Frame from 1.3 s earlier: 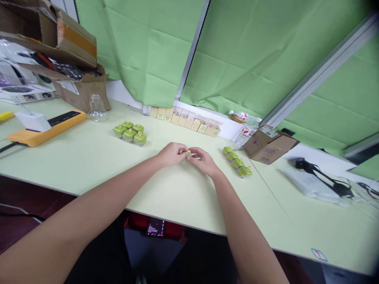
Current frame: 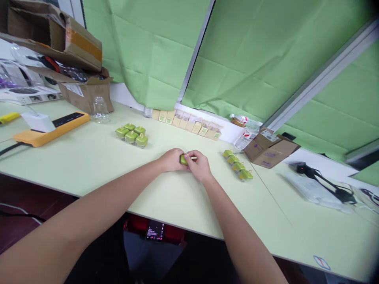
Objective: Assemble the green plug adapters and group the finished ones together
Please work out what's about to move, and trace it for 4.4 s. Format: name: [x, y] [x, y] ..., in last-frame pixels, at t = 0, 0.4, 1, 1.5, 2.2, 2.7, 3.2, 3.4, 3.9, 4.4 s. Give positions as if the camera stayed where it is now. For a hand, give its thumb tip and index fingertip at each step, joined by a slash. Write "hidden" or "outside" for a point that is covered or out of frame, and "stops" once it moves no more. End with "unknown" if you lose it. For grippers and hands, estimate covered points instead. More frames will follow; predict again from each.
green plug adapter housing: [184, 159] [184, 158] [187, 158] [184, 160] [204, 149] [192, 154] [191, 155] [189, 157] [191, 158] [191, 159]
white plug insert: hidden hidden hidden hidden [199, 151] [190, 158] [189, 159] [188, 162] [189, 164] [190, 165]
clear plastic adapter cover: hidden hidden [186, 163] hidden hidden hidden [167, 148] stops
left hand: [189, 168]/[184, 161] [189, 170]/[185, 161] [190, 171]/[192, 153] [190, 172]/[187, 161] [187, 162]/[180, 154] [185, 154]/[186, 143] [187, 161]/[197, 154] [187, 163]/[198, 157] stops
right hand: [186, 156]/[186, 157] [189, 153]/[189, 156] [191, 153]/[190, 154] [188, 156]/[186, 155] [207, 146]/[207, 149] [190, 153]/[191, 153] [189, 155]/[187, 154] [188, 158]/[186, 156] [187, 160]/[185, 159] [187, 162]/[186, 160]

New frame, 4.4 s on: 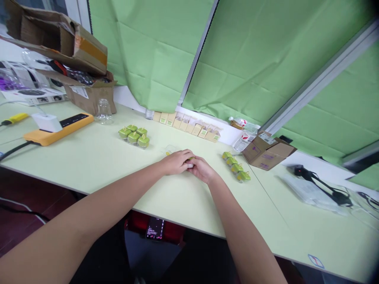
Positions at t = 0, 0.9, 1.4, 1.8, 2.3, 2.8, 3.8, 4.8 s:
green plug adapter housing: [191, 159] [187, 157] [183, 155] [183, 154] [185, 150] [188, 153] [190, 154] [185, 150]
white plug insert: [190, 166] [190, 168] [196, 159] stops
left hand: [188, 164]/[197, 161] [184, 160]/[192, 158] [181, 156]/[185, 155] [182, 155]/[186, 154] [184, 155]/[190, 148] [189, 161]/[193, 147] [190, 160]/[196, 150] [185, 156]/[188, 146]
right hand: [187, 163]/[186, 160] [186, 163]/[185, 162] [193, 159]/[194, 157] [192, 163]/[192, 153] [187, 157]/[183, 152] [189, 155]/[189, 154] [193, 155]/[192, 155] [202, 149]/[202, 150]

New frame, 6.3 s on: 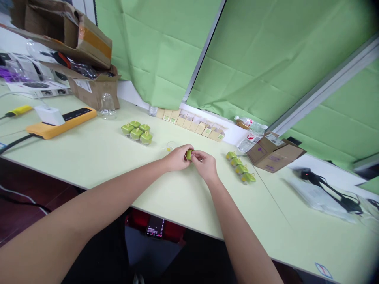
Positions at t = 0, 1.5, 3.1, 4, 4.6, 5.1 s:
green plug adapter housing: [189, 155] [194, 154] [189, 151] [192, 151] [193, 147] [192, 151]
left hand: [189, 161]/[195, 153] [190, 152]/[193, 150] [185, 150]/[186, 148] [188, 152]/[190, 151] [194, 151]/[190, 153] [189, 153]/[189, 156]

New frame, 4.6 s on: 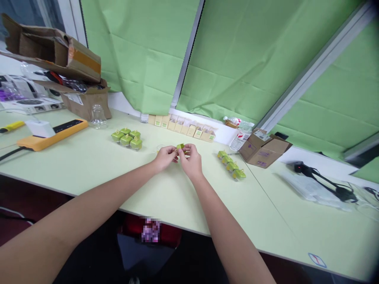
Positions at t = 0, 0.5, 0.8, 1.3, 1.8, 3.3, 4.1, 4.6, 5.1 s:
green plug adapter housing: [180, 148] [180, 152] [181, 152] [181, 152] [181, 151] [178, 156] stops
left hand: [181, 151]/[178, 154] [177, 154]/[177, 157] [177, 154]/[177, 157] [178, 155]/[177, 158] [177, 154]/[176, 159] [175, 157]/[176, 161] [176, 156]/[177, 158] [176, 157]/[182, 149] [182, 162]/[183, 150]
right hand: [180, 150]/[183, 147] [182, 148]/[180, 154] [183, 147]/[181, 152] [183, 147]/[182, 153] [179, 150]/[180, 153] [181, 157]/[178, 156] [182, 156]/[180, 156] stops

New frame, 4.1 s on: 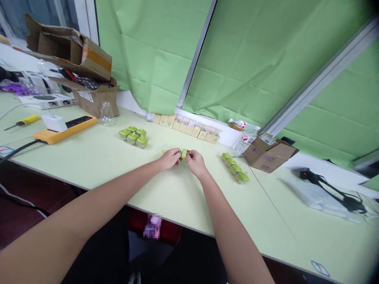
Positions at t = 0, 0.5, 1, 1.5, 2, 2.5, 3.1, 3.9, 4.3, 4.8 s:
left hand: [181, 156]/[181, 158] [181, 157]/[186, 150] [187, 162]/[188, 151] [184, 162]/[187, 154] [181, 164]/[189, 156] [183, 161]/[185, 150] [183, 160]/[185, 150] [181, 163]/[188, 153] [179, 164]/[188, 153] [179, 158]/[183, 152]

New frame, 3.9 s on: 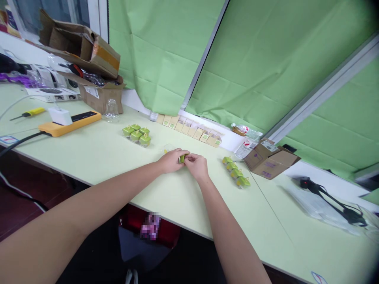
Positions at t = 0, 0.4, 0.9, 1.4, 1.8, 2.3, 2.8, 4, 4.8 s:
green plug adapter housing: [182, 159] [182, 160] [186, 156] [186, 156] [187, 156] [185, 151] [189, 151] [189, 153] [191, 153]
left hand: [183, 164]/[190, 154] [181, 164]/[191, 154] [182, 158]/[186, 152] [183, 157]/[185, 153] [183, 155]/[185, 152] [182, 152]/[182, 153] [183, 150]/[182, 151] [184, 154]/[184, 152] [188, 155]/[189, 155]
right hand: [187, 160]/[184, 159] [187, 159]/[183, 159] [189, 158]/[186, 156] [188, 158]/[185, 156] [188, 157]/[185, 154] [190, 151]/[189, 149] [187, 149]/[188, 147] [188, 153]/[189, 148] [190, 152]/[191, 149]

